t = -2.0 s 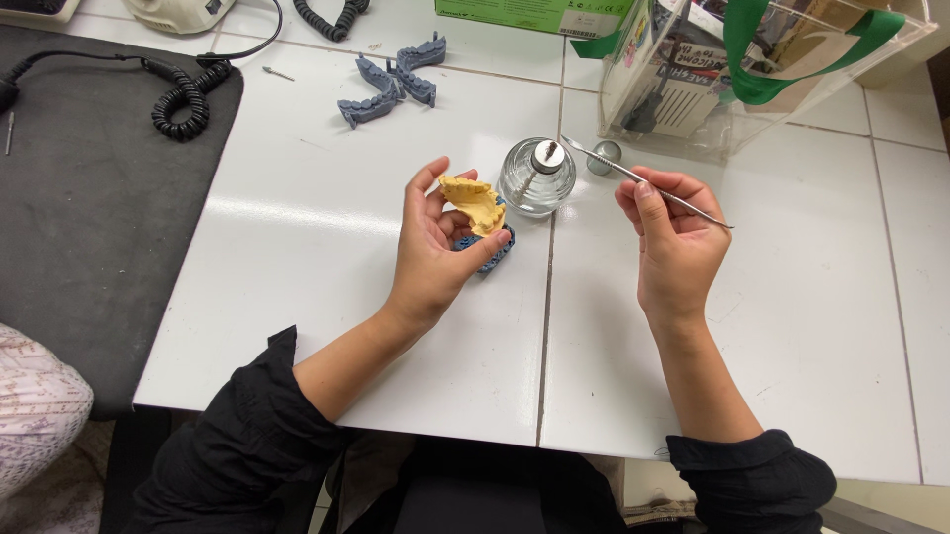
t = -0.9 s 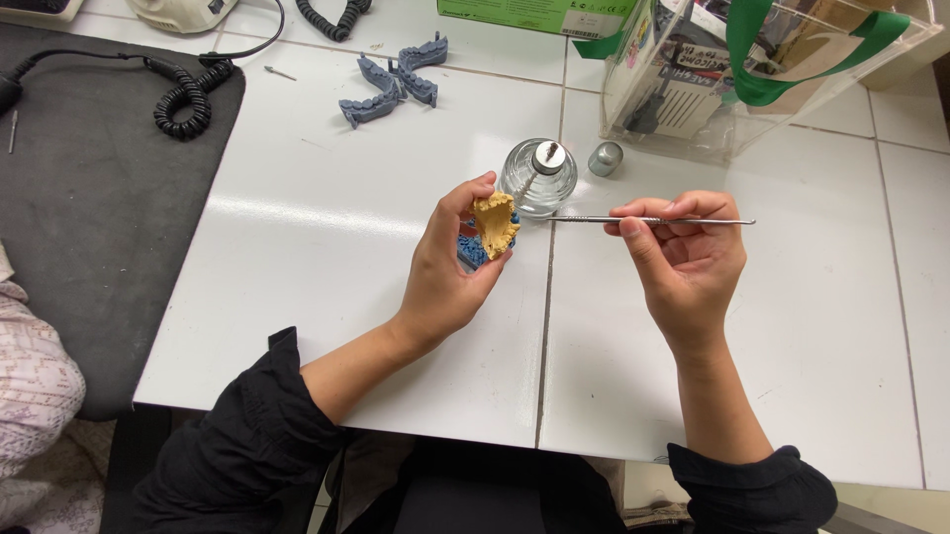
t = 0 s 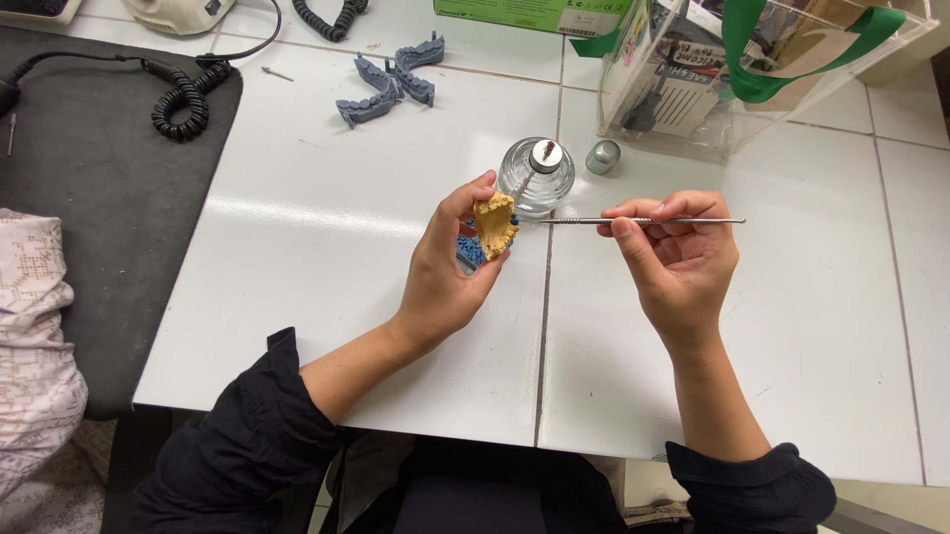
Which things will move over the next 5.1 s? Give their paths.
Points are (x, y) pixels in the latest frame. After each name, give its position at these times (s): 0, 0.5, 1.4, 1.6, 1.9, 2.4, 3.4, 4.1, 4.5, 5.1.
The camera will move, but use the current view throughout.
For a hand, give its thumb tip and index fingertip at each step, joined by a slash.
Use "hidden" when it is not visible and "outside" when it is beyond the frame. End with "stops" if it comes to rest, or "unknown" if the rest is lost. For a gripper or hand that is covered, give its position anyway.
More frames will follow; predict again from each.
yellow dental cast: (494, 224) (494, 223) (523, 239) (522, 239) (516, 239) (455, 182) (459, 202) (494, 231) (498, 236) (510, 260)
metal wax carving tool: (635, 221) (640, 219) (638, 177) (648, 175) (640, 176) (578, 220) (563, 226) (643, 172) (657, 176) (649, 254)
left hand: (506, 252)/(489, 193) (506, 252)/(487, 193) (513, 279)/(512, 180) (511, 280)/(516, 182) (519, 279)/(511, 189) (474, 215)/(434, 141) (486, 227)/(450, 152) (517, 258)/(505, 203) (519, 265)/(512, 213) (528, 295)/(529, 231)
right hand: (622, 223)/(660, 211) (627, 221)/(666, 210) (633, 177)/(654, 180) (642, 175)/(664, 171) (634, 175)/(650, 170) (579, 217)/(580, 208) (565, 223)/(566, 219) (644, 174)/(651, 169) (655, 178)/(667, 159) (626, 257)/(646, 225)

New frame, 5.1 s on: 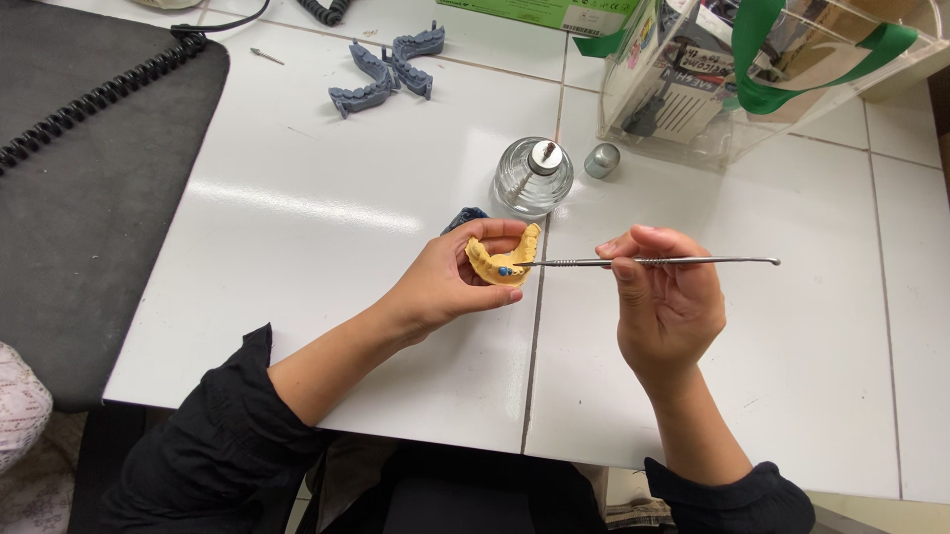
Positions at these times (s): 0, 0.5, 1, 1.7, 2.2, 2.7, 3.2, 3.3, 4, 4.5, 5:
yellow dental cast: (503, 260) (504, 262) (502, 261) (501, 259) (500, 252) (511, 244) (500, 232) (487, 223) (463, 196) stops
metal wax carving tool: (644, 261) (634, 267) (632, 265) (630, 263) (655, 187) (633, 180) (630, 183) (634, 183) (557, 236) (551, 243) (624, 216)
left hand: (519, 297)/(523, 232) (518, 300)/(522, 233) (516, 298)/(521, 232) (517, 298)/(521, 232) (515, 289)/(518, 217) (501, 273)/(529, 217) (502, 263)/(514, 200) (502, 254)/(499, 184) (490, 228)/(465, 155) (491, 233)/(468, 159) (488, 228)/(458, 158)
right hand: (620, 263)/(642, 231) (602, 270)/(621, 236) (602, 269)/(622, 235) (603, 266)/(621, 234) (663, 184)/(664, 184) (634, 178)/(636, 176) (634, 180)/(636, 177) (640, 179)/(641, 175) (549, 235)/(547, 228) (533, 239)/(536, 239) (602, 206)/(603, 202)

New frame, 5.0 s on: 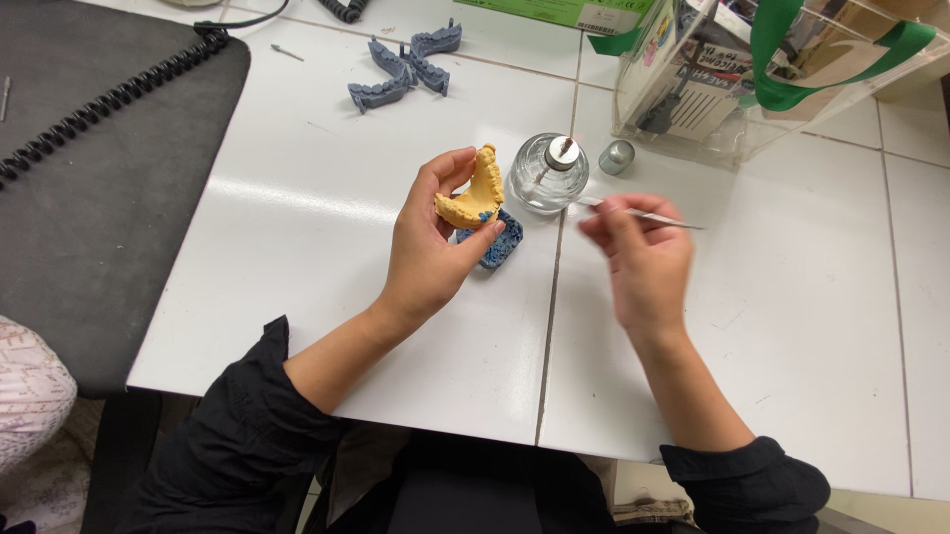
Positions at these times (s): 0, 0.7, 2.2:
yellow dental cast: (473, 193) (507, 232) (510, 246)
metal wax carving tool: (635, 214) (691, 222) (641, 253)
left hand: (501, 225)/(471, 154) (527, 257)/(516, 215) (526, 279)/(519, 235)
right hand: (613, 204)/(614, 201) (679, 213)/(668, 208) (607, 249)/(608, 242)

